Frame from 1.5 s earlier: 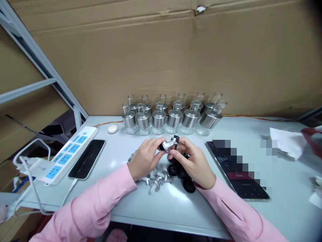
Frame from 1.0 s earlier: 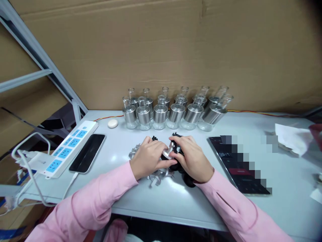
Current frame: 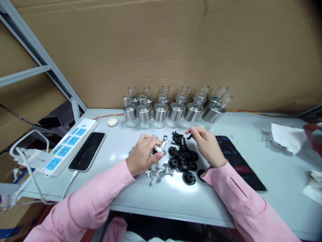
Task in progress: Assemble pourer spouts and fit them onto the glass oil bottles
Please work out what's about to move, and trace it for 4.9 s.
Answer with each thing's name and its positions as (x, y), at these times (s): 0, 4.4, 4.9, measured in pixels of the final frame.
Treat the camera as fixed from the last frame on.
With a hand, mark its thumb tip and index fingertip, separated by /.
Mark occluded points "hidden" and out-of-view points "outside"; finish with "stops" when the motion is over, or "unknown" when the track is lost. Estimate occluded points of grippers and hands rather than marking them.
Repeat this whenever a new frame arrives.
silver pourer spout: (160, 147) (192, 140) (193, 140)

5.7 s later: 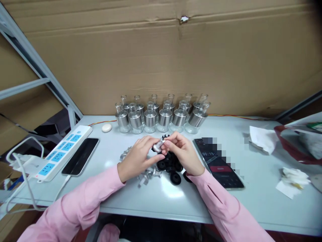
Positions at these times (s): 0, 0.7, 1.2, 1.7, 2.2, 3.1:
silver pourer spout: (158, 146) (124, 136) (127, 137) stops
tiny black spout cap: hidden (158, 141) (152, 143) (148, 143) hidden hidden
left hand: (164, 154)/(162, 143) (128, 132)/(129, 136) (131, 134)/(131, 139) (130, 134)/(131, 138) (131, 134)/(132, 139) (133, 135)/(133, 136)
right hand: (165, 142)/(167, 144) (162, 140)/(160, 143) (153, 141)/(152, 145) (152, 143)/(148, 144) (149, 145)/(142, 137) (135, 142)/(134, 135)

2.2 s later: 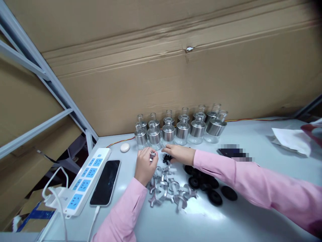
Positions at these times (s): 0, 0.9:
right hand: (171, 161)/(163, 154) (161, 161)/(158, 153)

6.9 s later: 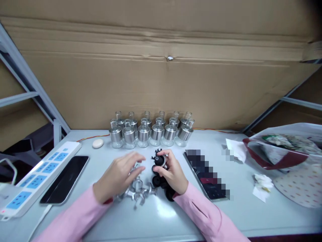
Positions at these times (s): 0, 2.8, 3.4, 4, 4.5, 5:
silver pourer spout: (163, 161) hidden hidden (152, 153) (148, 165) (148, 164)
black round pourer stopper: (159, 161) hidden hidden (158, 153) (153, 162) (152, 163)

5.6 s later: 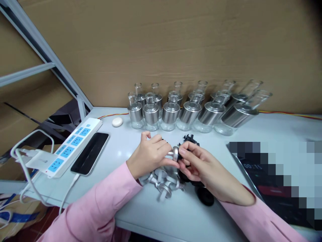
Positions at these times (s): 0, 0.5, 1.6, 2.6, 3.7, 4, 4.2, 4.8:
silver pourer spout: (173, 154) (172, 163) (183, 164) (144, 133) (154, 176) hidden hidden hidden
black round pourer stopper: (180, 155) (179, 165) (193, 165) (205, 146) (209, 170) (209, 170) (209, 170) hidden
left hand: (184, 171)/(167, 154) (175, 155)/(159, 161) (189, 174)/(169, 165) (144, 132)/(142, 142) (166, 179)/(169, 171) (156, 160)/(162, 159) (154, 159)/(161, 160) (144, 138)/(137, 122)
right hand: (177, 148)/(182, 158) (172, 166)/(182, 166) (186, 153)/(196, 175) (210, 151)/(203, 141) (206, 176)/(201, 169) (207, 175)/(201, 165) (208, 159)/(206, 157) (234, 109)/(282, 78)

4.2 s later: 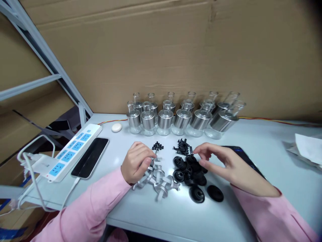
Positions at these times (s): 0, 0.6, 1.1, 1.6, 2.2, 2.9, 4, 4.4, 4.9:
left hand: (150, 158)/(157, 160) (142, 140)/(136, 127) (152, 107)/(151, 89) (156, 100)/(153, 92) (160, 107)/(157, 92) (163, 107)/(162, 95) (151, 146)/(155, 139) (167, 181)/(171, 175) (169, 190)/(178, 182)
right hand: (196, 157)/(196, 157) (214, 115)/(247, 92) (201, 95)/(206, 83) unknown

